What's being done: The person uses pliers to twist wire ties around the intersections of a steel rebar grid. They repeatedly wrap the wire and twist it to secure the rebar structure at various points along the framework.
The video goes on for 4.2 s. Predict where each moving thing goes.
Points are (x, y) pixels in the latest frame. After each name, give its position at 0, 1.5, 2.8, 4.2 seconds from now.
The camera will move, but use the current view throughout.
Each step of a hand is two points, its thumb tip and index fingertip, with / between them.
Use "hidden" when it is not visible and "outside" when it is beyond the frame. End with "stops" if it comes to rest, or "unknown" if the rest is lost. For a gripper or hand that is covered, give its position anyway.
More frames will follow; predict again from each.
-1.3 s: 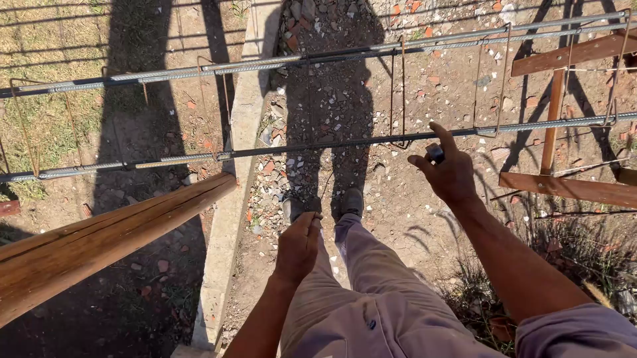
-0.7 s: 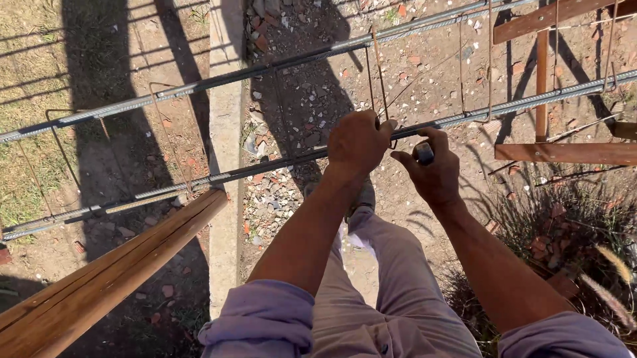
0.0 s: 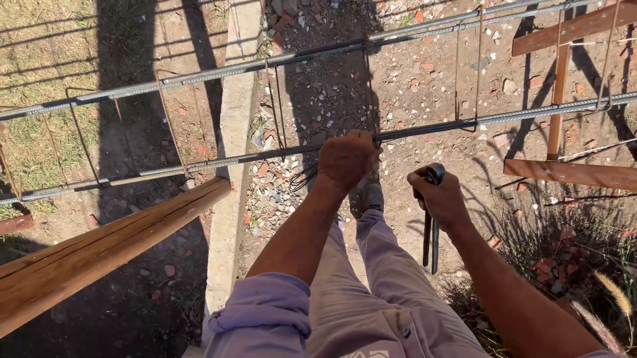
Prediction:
dark steel end-cutting pliers: (432, 211) (419, 200) (414, 200) (484, 131)
right hand: (413, 178)/(412, 180) (427, 215)/(433, 216) (423, 209)/(427, 206) (457, 142)/(488, 120)

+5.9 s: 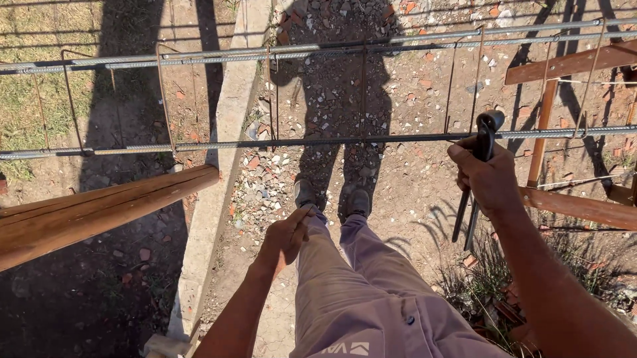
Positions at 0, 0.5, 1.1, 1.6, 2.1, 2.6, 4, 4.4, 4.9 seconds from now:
dark steel end-cutting pliers: (477, 171) (421, 158) (397, 130) (392, 125) (390, 128) (407, 147) (377, 199) (371, 203) (370, 200)
left hand: (306, 221)/(313, 211) (338, 167)/(350, 150) (356, 158)/(362, 152) (369, 153)/(360, 152) (369, 150)/(363, 148) (368, 151)/(364, 148) (357, 161)/(364, 147) (357, 156)/(363, 142) (363, 155)/(364, 148)
right hand: (452, 150)/(458, 151) (391, 137)/(394, 133) (367, 108)/(372, 107) (366, 99)/(362, 111) (359, 102)/(364, 118) (378, 124)/(381, 128) (368, 189)/(361, 197) (369, 191)/(360, 198) (363, 186)/(355, 203)

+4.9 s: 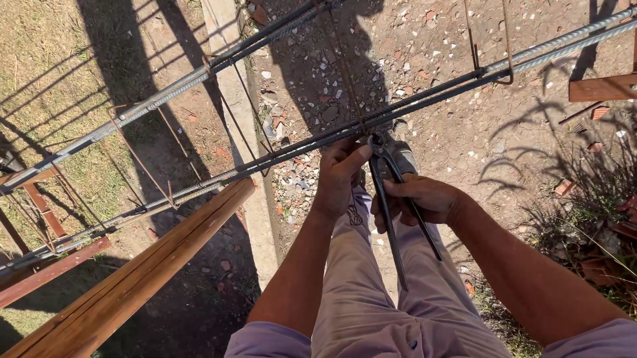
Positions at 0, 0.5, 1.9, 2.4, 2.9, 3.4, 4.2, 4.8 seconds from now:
dark steel end-cutting pliers: (393, 197) (388, 192) (379, 201) (449, 167) (501, 80) (411, 97) (402, 102) (410, 104)
left hand: (367, 147)/(368, 135) (358, 141)/(364, 129) (347, 145)/(359, 141) (374, 141)/(369, 140) (372, 140)/(363, 147) (372, 141)/(360, 139) (368, 136)/(362, 134) (367, 135)/(363, 136)
right hand: (380, 183)/(375, 205) (376, 175)/(375, 200) (363, 179)/(364, 207) (438, 163)/(422, 163) (493, 51)/(484, 54) (389, 148)/(385, 114) (378, 140)/(378, 124) (376, 144)/(385, 128)

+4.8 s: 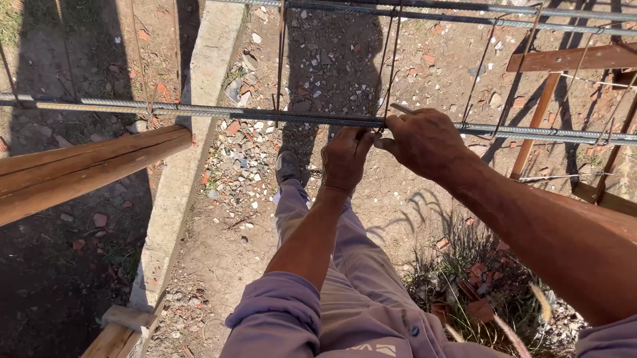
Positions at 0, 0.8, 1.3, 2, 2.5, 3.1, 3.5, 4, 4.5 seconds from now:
bundle of thin tie wire: hidden hidden hidden (322, 164) (311, 160) (311, 167) (306, 169) (299, 172) (299, 173)
left hand: (373, 132)/(365, 133) (378, 127)/(371, 124) (379, 130)/(384, 136) (385, 124)/(379, 132) (385, 123)/(388, 116) (387, 120)/(386, 109) (385, 121)/(382, 113) (388, 125)/(384, 116) (388, 127)/(379, 122)
right hand: (382, 142)/(395, 132) (382, 130)/(402, 127) (378, 128)/(400, 130) (383, 122)/(404, 129) (396, 74)/(421, 89) (392, 145)/(405, 149) (406, 145)/(405, 140) (396, 139)/(394, 135) (385, 151)/(394, 143)

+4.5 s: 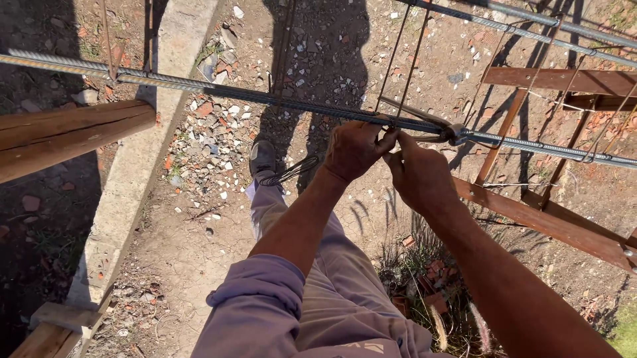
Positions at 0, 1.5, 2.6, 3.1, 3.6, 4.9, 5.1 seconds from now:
dark steel end-cutting pliers: (424, 124) (424, 124) (424, 124) (424, 124) (418, 108) (443, 106) (451, 115)
bundle of thin tie wire: (293, 170) (292, 177) (284, 190) (291, 173) (295, 196) (327, 227) (332, 227)
left hand: (392, 130)/(383, 124) (392, 131)/(383, 130) (384, 137)/(387, 130) (387, 133)/(383, 125) (381, 136)/(380, 133) (397, 154)/(386, 153) (407, 151)/(391, 160)
right hand: (387, 155)/(396, 148) (397, 144)/(393, 131) (391, 137)/(394, 127) (397, 136)/(397, 126) (384, 137)/(393, 133) (386, 122)/(389, 125) (398, 129)/(398, 131)

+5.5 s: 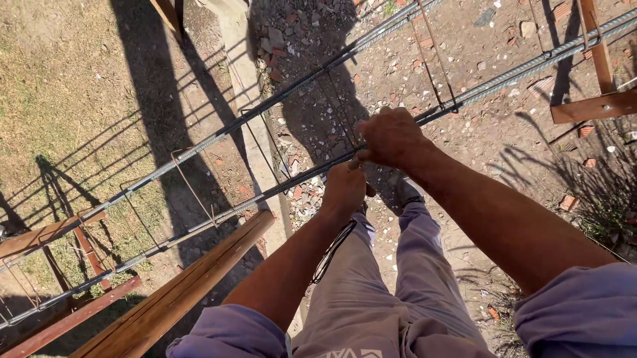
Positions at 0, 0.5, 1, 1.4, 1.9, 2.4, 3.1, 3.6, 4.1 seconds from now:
dark steel end-cutting pliers: (397, 130) (412, 144) (420, 205) (382, 239) (379, 234) (375, 233) (362, 203) (375, 197) (378, 202)
bundle of thin tie wire: (333, 249) (314, 240) (304, 233) (304, 242) (302, 241) (304, 241) hidden hidden hidden
left hand: (366, 175)/(374, 176) (353, 172)/(362, 169) (353, 171)/(350, 165) (356, 174)/(356, 169) (352, 174)/(360, 171) (354, 173)/(360, 171) (370, 196)/(350, 183) (393, 187)/(365, 178) (383, 165)/(374, 178)
right hand: (359, 157)/(369, 138) (427, 159)/(426, 135) (400, 221)/(398, 250) (376, 246)/(367, 239) (372, 236)/(357, 226) (362, 231)/(351, 236) (351, 221)/(354, 224) (370, 205)/(374, 203) (376, 221)/(386, 217)

